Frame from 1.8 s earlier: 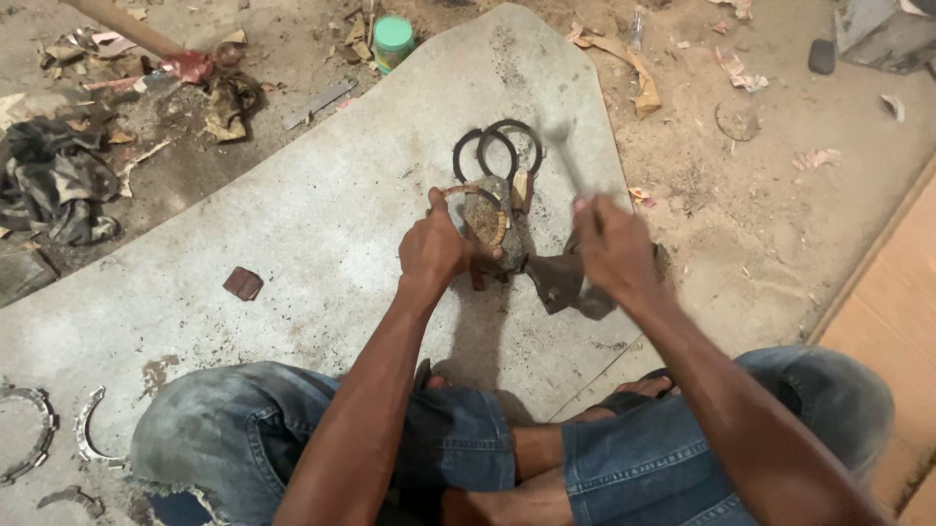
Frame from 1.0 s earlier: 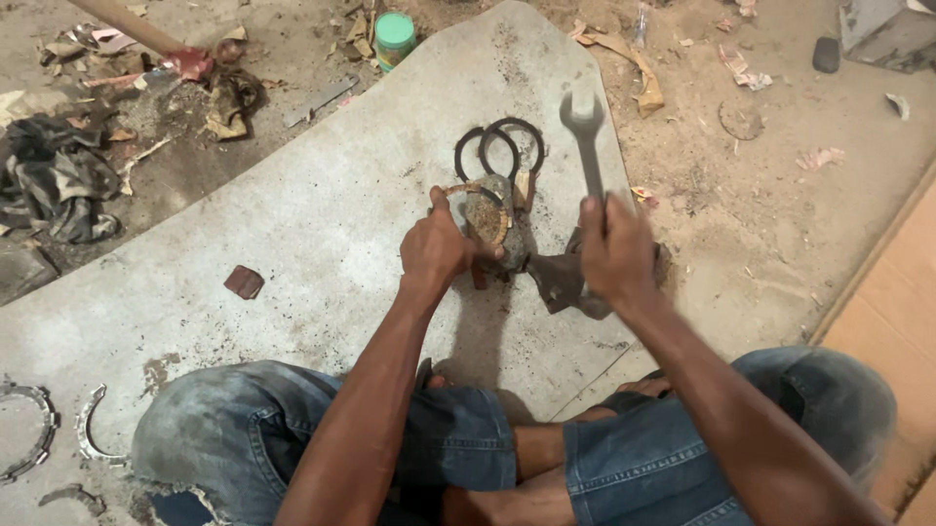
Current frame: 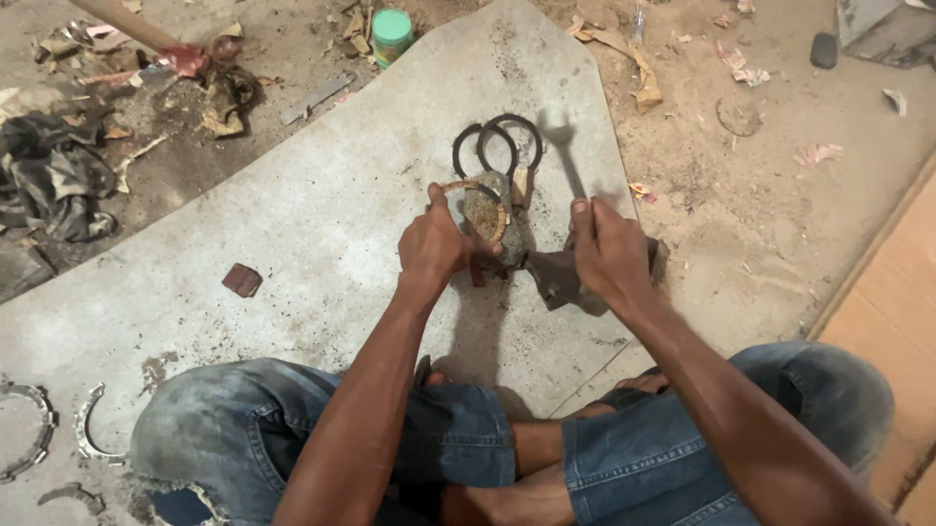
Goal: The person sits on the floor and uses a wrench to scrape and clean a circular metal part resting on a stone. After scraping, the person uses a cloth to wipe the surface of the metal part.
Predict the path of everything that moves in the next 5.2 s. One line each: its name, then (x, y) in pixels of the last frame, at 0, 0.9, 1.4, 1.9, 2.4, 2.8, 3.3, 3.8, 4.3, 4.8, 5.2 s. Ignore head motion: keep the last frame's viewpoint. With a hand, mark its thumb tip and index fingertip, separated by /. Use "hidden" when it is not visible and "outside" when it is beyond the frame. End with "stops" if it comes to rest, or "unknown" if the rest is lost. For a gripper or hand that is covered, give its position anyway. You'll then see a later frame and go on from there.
steel open-end wrench: (575, 184) (552, 224) (576, 178) (534, 235) (564, 188) (583, 172) (581, 198) (542, 219) (583, 175) (532, 233) (538, 231)
right hand: (578, 204)/(578, 230) (556, 239)/(568, 250) (575, 202)/(578, 223) (537, 247)/(547, 257) (572, 215)/(574, 236) (586, 197)/(585, 219) (573, 214)/(565, 236) (567, 242)/(564, 253) (580, 198)/(576, 217) (541, 248)/(554, 274) (548, 244)/(557, 268)

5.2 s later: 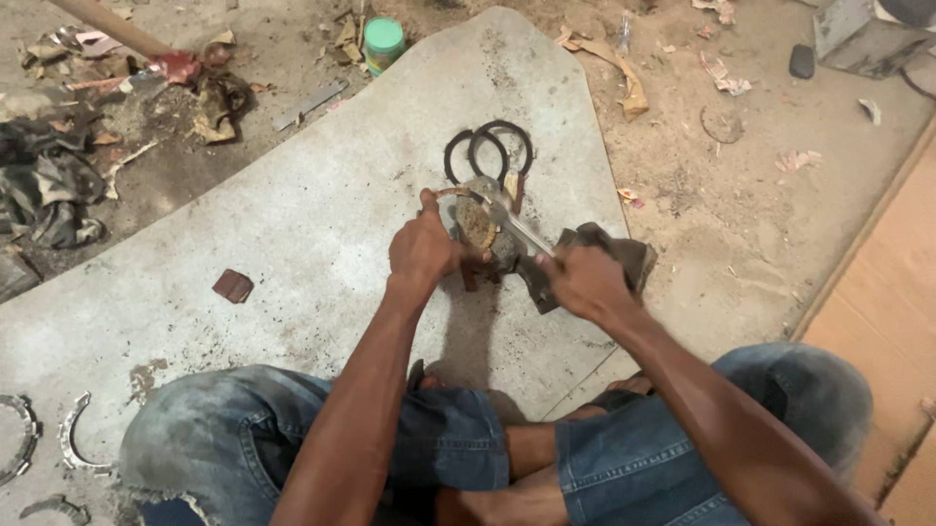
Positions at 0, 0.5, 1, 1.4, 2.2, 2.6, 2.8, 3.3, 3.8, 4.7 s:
steel open-end wrench: (531, 237) (578, 179) (542, 233) (540, 228) (576, 177) (604, 157) (523, 238) (561, 194) (597, 168) (535, 231)
right hand: (541, 250)/(549, 273) (577, 199)/(574, 226) (545, 249)/(568, 278) (547, 243)/(555, 258) (580, 203)/(573, 217) (587, 198)/(573, 221) (546, 234)/(552, 262) (571, 217)/(571, 239) (581, 198)/(569, 225) (543, 240)/(550, 258)

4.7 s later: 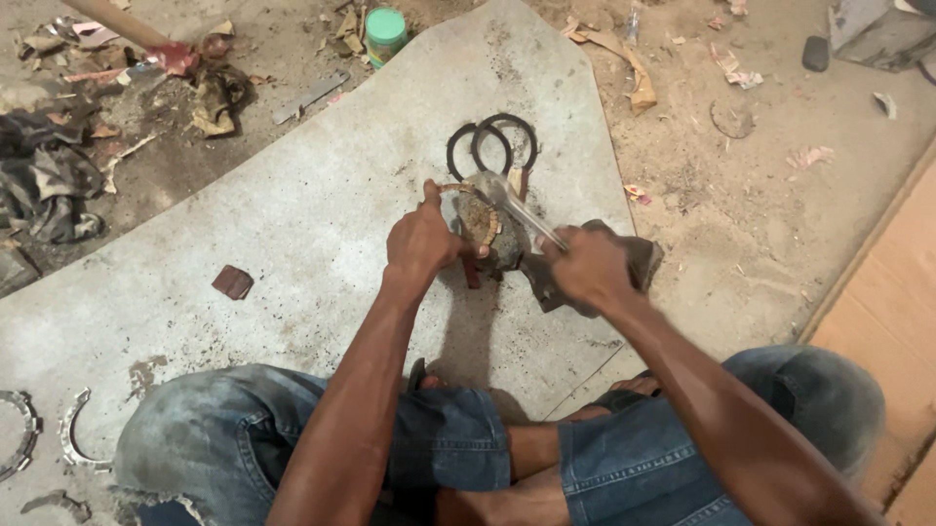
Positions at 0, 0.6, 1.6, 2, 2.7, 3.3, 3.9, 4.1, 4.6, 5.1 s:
steel open-end wrench: (540, 225) (590, 181) (607, 155) (596, 175) (600, 165) (559, 180) (532, 231) (588, 163) (535, 230) (547, 208)
left hand: (484, 257)/(422, 188) (490, 259)/(429, 183) (485, 264)/(430, 186) (486, 265)/(432, 186) (488, 262)/(433, 185) (490, 262)/(431, 186) (488, 259)/(428, 186) (489, 259)/(430, 185) (492, 259)/(428, 180) (465, 246)/(426, 174)
right hand: (548, 234)/(554, 253) (564, 207)/(563, 220) (595, 191)/(586, 211) (580, 209)/(573, 232) (584, 201)/(576, 221) (569, 215)/(572, 234) (552, 238)/(557, 252) (584, 197)/(579, 223) (544, 240)/(552, 261) (558, 220)/(564, 240)

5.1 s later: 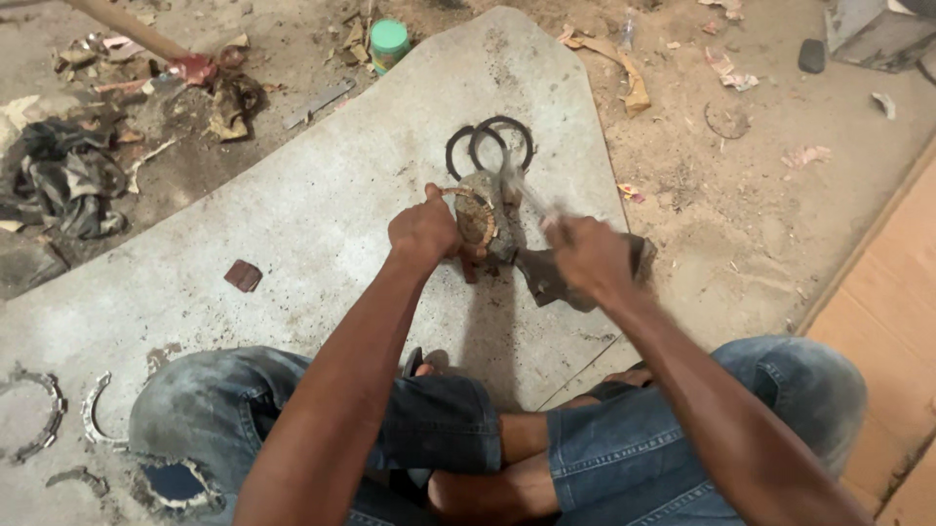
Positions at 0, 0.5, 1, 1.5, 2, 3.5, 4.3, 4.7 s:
steel open-end wrench: (540, 207) (573, 176) (524, 226) (557, 190) (525, 224) (551, 191) (519, 223) (538, 201)
left hand: (462, 245)/(425, 178) (480, 254)/(423, 184) (478, 249)/(425, 186) (457, 237)/(427, 177) (466, 239)/(426, 180) (452, 240)/(425, 181) (444, 237)/(424, 183) (439, 219)/(423, 178)
right hand: (549, 218)/(558, 238) (561, 206)/(558, 231) (544, 237)/(551, 256) (552, 221)/(553, 240) (535, 236)/(544, 251) (547, 217)/(555, 243) (534, 239)/(549, 261) (537, 217)/(552, 246)

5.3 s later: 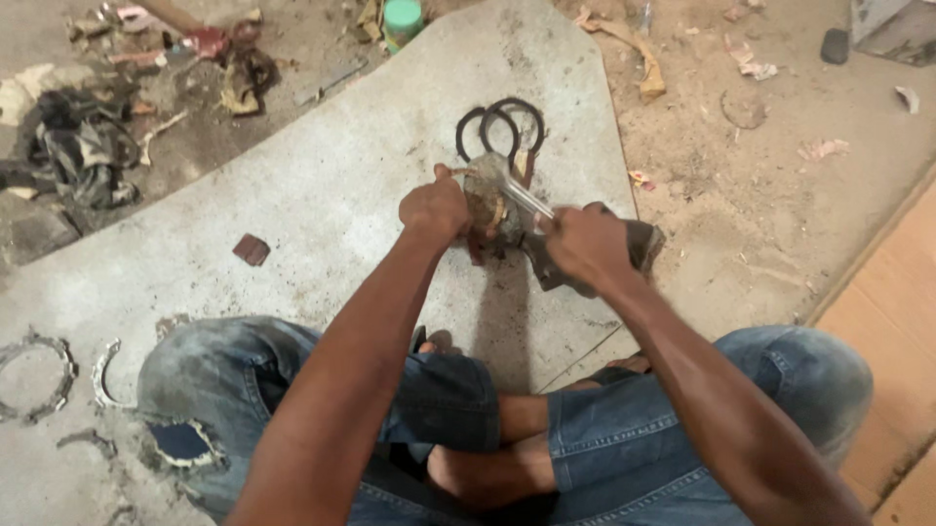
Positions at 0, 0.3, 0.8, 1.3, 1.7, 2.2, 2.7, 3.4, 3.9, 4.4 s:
steel open-end wrench: (532, 203) (531, 206) (541, 189) (531, 200) (558, 162) (574, 158) (530, 215) (538, 206) (549, 194) (581, 149)
right hand: (539, 213)/(559, 243) (539, 216)/(556, 240) (539, 213)/(554, 240) (532, 208)/(554, 238) (565, 185)/(563, 204) (561, 187)/(556, 205) (546, 213)/(550, 228) (541, 212)/(546, 228) (553, 209)/(558, 229) (575, 184)/(565, 202)

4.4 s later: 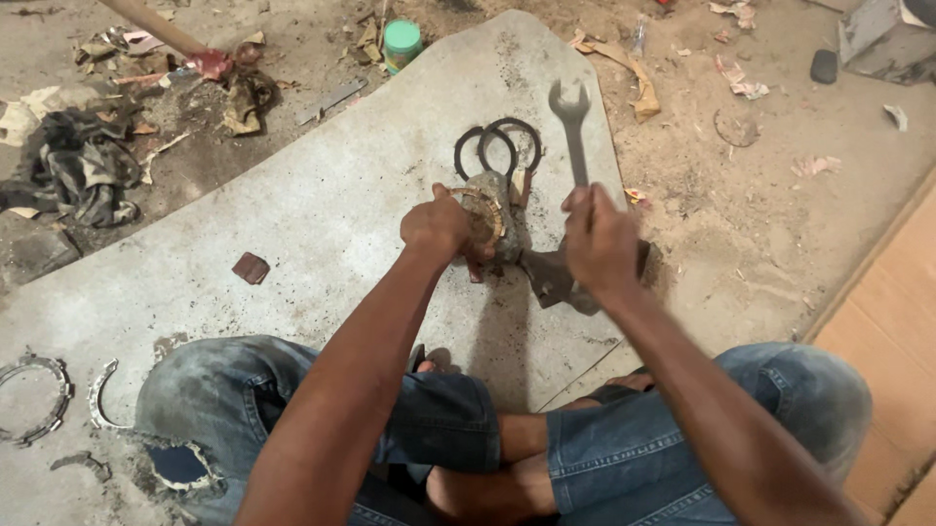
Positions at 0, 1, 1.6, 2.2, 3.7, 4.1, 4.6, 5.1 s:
steel open-end wrench: (579, 168) (551, 199) (534, 227) (533, 222) (531, 210) (539, 194) (538, 218) (531, 209)
left hand: (463, 232)/(430, 181) (454, 218)/(432, 179) (454, 223)/(433, 185) (459, 234)/(435, 182) (445, 213)/(426, 184) (452, 218)/(428, 184) (458, 224)/(431, 182) (465, 237)/(426, 183)
right hand: (573, 202)/(563, 219) (555, 219)/(559, 241) (541, 239)/(551, 256) (537, 233)/(549, 254) (533, 223)/(551, 244) (546, 214)/(553, 237) (538, 230)/(544, 243) (543, 222)/(555, 247)

